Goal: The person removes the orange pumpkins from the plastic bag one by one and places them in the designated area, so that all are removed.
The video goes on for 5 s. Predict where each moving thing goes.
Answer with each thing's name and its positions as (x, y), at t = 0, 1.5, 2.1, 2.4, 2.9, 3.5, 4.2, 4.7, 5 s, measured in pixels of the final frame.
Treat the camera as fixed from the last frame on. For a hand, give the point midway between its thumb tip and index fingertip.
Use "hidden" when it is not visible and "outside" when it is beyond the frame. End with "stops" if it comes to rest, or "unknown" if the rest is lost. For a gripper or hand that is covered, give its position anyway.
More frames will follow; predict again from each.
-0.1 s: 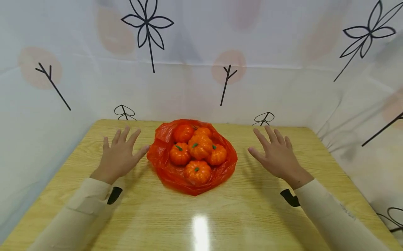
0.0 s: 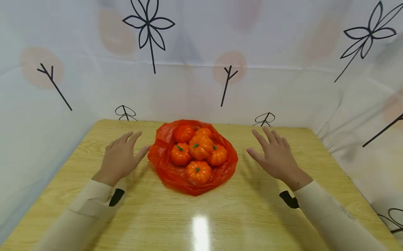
small orange pumpkin: (201, 147) (201, 147) (201, 147) (201, 147) (201, 148) (201, 149) (204, 148) (210, 146) (214, 144)
left hand: (150, 140) (158, 155) (156, 158) (157, 159) (158, 163) stops
right hand: (257, 141) (211, 147) (209, 149) (209, 149) (210, 151) (209, 150) (212, 149) (219, 147) (224, 146)

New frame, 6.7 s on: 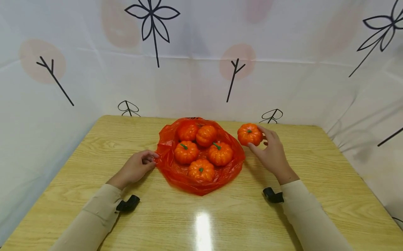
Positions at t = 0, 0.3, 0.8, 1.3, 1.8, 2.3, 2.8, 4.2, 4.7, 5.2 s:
small orange pumpkin: (250, 135) (252, 137) (255, 139) (256, 142) stops
right hand: (259, 135) (261, 137) (265, 138) (265, 141) (266, 141) (266, 142) (266, 141) (250, 138) (235, 146) (222, 155)

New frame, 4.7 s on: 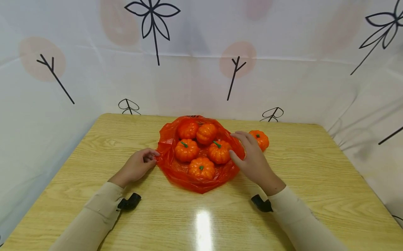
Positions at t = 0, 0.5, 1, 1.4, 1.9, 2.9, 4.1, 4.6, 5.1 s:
right hand: (236, 144) (222, 154) (212, 165) (209, 170) (208, 172) (209, 174) stops

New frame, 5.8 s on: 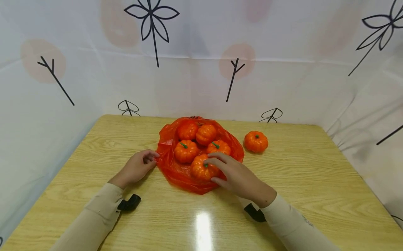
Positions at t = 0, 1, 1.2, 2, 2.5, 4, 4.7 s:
small orange pumpkin: (205, 168) (211, 162) (213, 161) (221, 153) (235, 140) (263, 128) (273, 129)
right hand: (213, 173) (220, 166) (222, 166) (232, 157) (244, 144) (271, 130) (282, 130)

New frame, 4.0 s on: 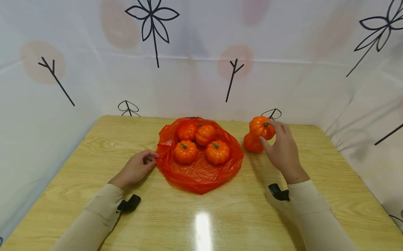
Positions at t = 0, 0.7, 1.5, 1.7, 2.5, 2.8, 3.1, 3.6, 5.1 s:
small orange pumpkin: (262, 128) (272, 130) (278, 135) (278, 136) (277, 141) (277, 142) (276, 142) (276, 142) (280, 143)
right hand: (270, 131) (281, 130) (286, 134) (287, 135) (286, 140) (286, 141) (285, 141) (285, 142) (277, 133)

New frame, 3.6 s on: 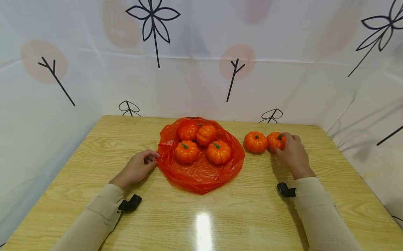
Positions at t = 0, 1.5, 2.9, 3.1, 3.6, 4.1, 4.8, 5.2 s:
right hand: (286, 142) (278, 133) (243, 145) (238, 148) (230, 153) (229, 154) (227, 156) (227, 158)

